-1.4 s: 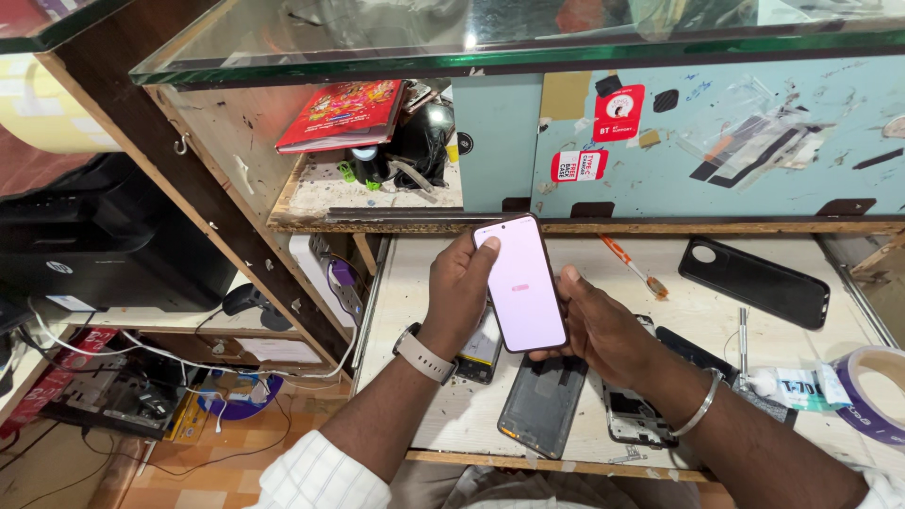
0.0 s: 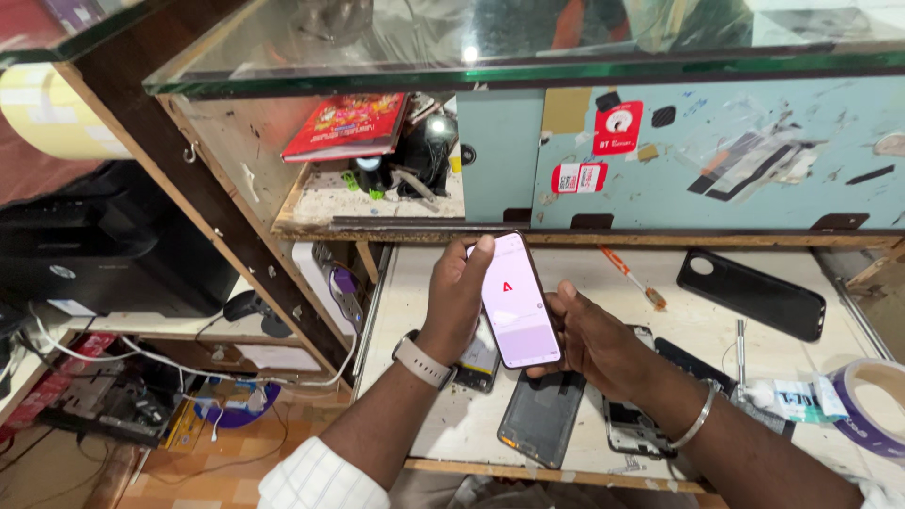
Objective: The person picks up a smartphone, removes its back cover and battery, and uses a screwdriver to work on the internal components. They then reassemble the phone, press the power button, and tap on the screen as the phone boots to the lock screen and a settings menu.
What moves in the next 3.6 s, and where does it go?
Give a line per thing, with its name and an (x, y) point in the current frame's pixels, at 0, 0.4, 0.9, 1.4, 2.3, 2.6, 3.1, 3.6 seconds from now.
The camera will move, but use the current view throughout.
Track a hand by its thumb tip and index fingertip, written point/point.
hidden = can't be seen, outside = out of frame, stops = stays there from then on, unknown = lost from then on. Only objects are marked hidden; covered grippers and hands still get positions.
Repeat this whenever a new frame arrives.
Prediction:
smartphone with lit screen: (515, 300) (547, 265) (546, 260) stops
left hand: (493, 244)/(500, 247) (533, 311)/(539, 255) (537, 311)/(539, 256) (535, 306)/(539, 256) (536, 318)/(538, 247) stops
right hand: (570, 283)/(512, 314) (591, 268)/(545, 272) (561, 323)/(546, 265) (566, 322)/(548, 263) (571, 300)/(547, 262) (566, 296)/(548, 265) (554, 313)/(548, 265) (562, 299)/(548, 263)

